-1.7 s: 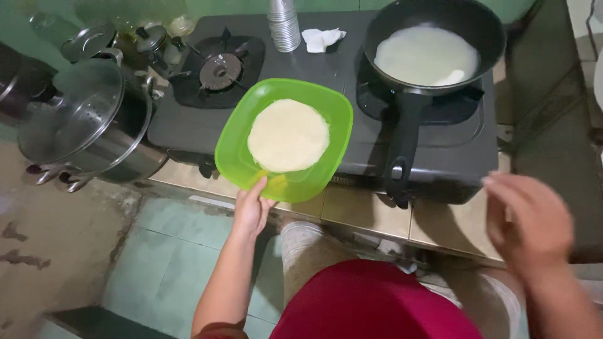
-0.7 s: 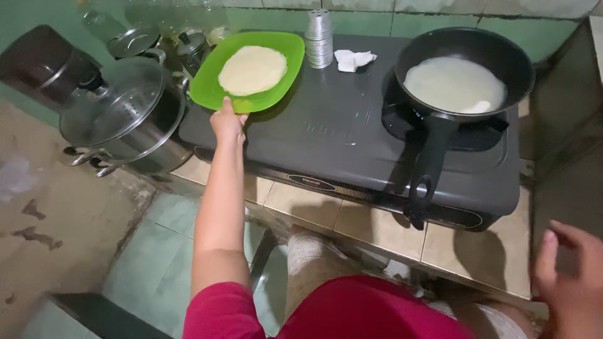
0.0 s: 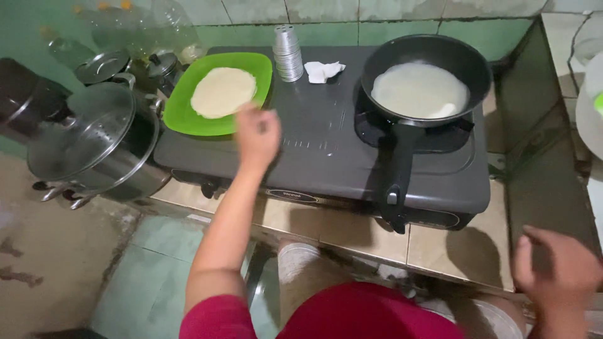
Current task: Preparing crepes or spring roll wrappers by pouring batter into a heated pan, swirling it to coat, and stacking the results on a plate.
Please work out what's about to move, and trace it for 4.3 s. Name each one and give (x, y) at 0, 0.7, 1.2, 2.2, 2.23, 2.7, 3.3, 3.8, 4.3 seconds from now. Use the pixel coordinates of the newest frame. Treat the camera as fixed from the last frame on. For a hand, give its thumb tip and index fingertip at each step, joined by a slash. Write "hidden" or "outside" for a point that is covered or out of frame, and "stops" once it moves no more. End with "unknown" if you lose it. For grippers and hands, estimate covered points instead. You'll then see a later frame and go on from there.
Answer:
white paper tissue: (322, 72) (296, 100) (280, 120) (290, 133) (290, 133) (282, 132) (283, 125) stops
left hand: (268, 115)/(259, 104) (291, 103)/(290, 94) (273, 124)/(276, 122) (289, 134)/(291, 129) (289, 134)/(291, 129) (277, 132)/(274, 123) (273, 136)/(261, 131) (282, 139)/(273, 118) (280, 138)/(271, 118)
right hand: (525, 240)/(529, 236) (344, 237)/(341, 220) (287, 146)/(288, 134) (293, 138)/(298, 133) (293, 138)/(298, 133) (292, 135)/(297, 125) (290, 138)/(304, 115) (301, 132)/(303, 122) (297, 139)/(306, 116)

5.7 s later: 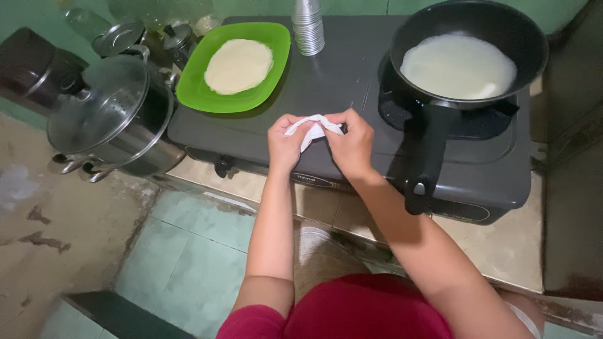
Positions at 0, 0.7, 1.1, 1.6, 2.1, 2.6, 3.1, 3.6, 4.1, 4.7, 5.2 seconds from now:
white paper tissue: (314, 128) (314, 124) (310, 123) (310, 128) (317, 125) (315, 131) (315, 129) (302, 122) (311, 127) stops
left hand: (310, 122)/(308, 122) (308, 120)/(301, 116) (302, 118)/(305, 113) (301, 122)/(305, 118) (307, 123)/(308, 118) (311, 124)/(309, 118) (312, 123)/(305, 130) (294, 118)/(300, 118) (306, 126)/(308, 113) stops
right hand: (323, 123)/(331, 119) (320, 121)/(333, 103) (326, 122)/(329, 116) (334, 113)/(332, 106) (318, 125)/(328, 105) (331, 122)/(330, 117) (328, 121)/(329, 115) (324, 142)/(303, 122) (319, 127)/(315, 111) (318, 124)/(321, 119) (319, 122)/(322, 114)

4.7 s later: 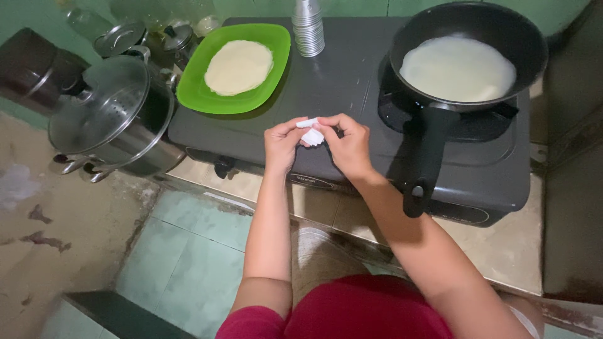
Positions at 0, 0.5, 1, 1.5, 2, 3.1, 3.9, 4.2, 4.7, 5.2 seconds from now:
white paper tissue: (311, 132) (311, 130) (316, 127) (313, 130) (312, 129) (312, 127) (313, 126) (312, 122) (313, 122) (302, 173)
left hand: (305, 128)/(307, 119) (307, 126)/(305, 119) (311, 125)/(308, 120) (309, 125)/(310, 118) (310, 125)/(309, 115) (308, 122)/(308, 119) (306, 123)/(309, 116) (307, 120)/(308, 112) (308, 122)/(306, 114) (297, 159)/(297, 147)
right hand: (318, 124)/(321, 119) (318, 122)/(322, 115) (320, 120)/(323, 115) (319, 121)/(323, 118) (319, 121)/(320, 112) (319, 119)/(321, 113) (317, 120)/(318, 112) (317, 117)/(322, 111) (319, 131)/(328, 125) (333, 195)/(332, 177)

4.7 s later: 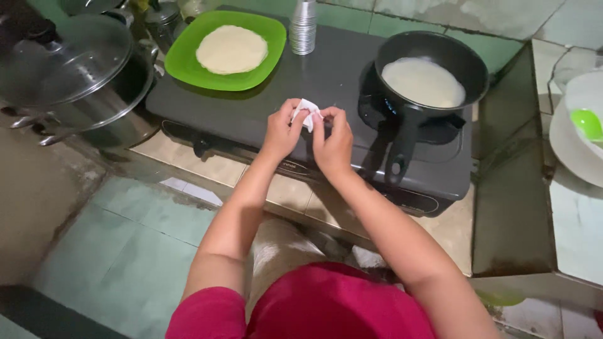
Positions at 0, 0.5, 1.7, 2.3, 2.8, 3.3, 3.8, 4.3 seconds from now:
white paper tissue: (307, 113) (321, 136) (351, 64) (348, 86) stops
green plastic ladle: (597, 137) (597, 137) (597, 137) (597, 137) (597, 137) outside outside outside
left hand: (304, 111)/(303, 104) (325, 118)/(325, 109) (344, 56)/(340, 55) (347, 23)/(346, 16) (360, 34)/(371, 21) (354, 32)/(360, 6) (347, 39)/(355, 16) (346, 42)/(353, 19)
right hand: (315, 119)/(324, 115) (357, 143)/(368, 120) (543, 85)/(543, 85) (531, 104)/(537, 96) (576, 97)/(583, 86) outside outside outside

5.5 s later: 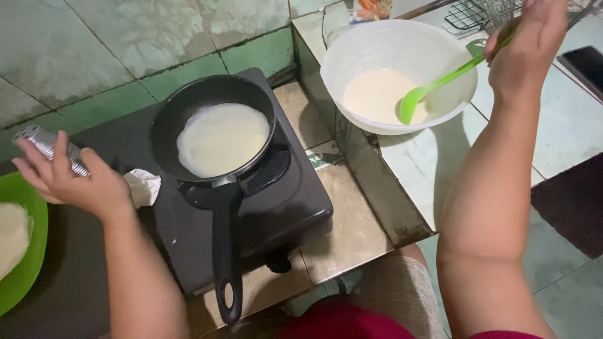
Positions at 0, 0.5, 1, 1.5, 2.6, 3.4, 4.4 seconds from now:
green plastic ladle: (452, 75) (457, 66) (448, 59) (419, 49) (389, 57) (428, 45) (435, 62)
right hand: (542, 7)/(518, 12) (543, 6)/(523, 1) (536, 7)/outside (434, 21)/(438, 19) (392, 45)/(410, 39) (462, 14)/(473, 11) (480, 31)/(490, 25)

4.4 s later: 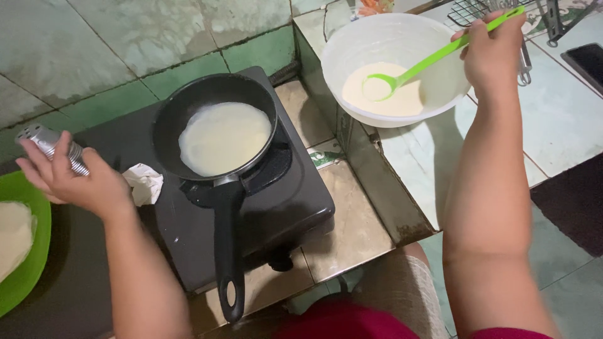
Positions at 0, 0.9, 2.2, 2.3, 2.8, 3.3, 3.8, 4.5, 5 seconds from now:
green plastic ladle: (435, 57) (474, 59) (452, 51) (448, 48) (479, 58) (454, 66) (469, 43) (458, 46) (464, 66)
white plastic batter bowl: (397, 70) (429, 74) stops
right hand: (481, 26)/(491, 19) (525, 24)/(537, 12) (516, 12)/(527, 0) (512, 13)/(522, 1) (534, 9)/(546, 2) (499, 29)/(517, 18) outside (506, 5)/outside (513, 15)/(514, 6)

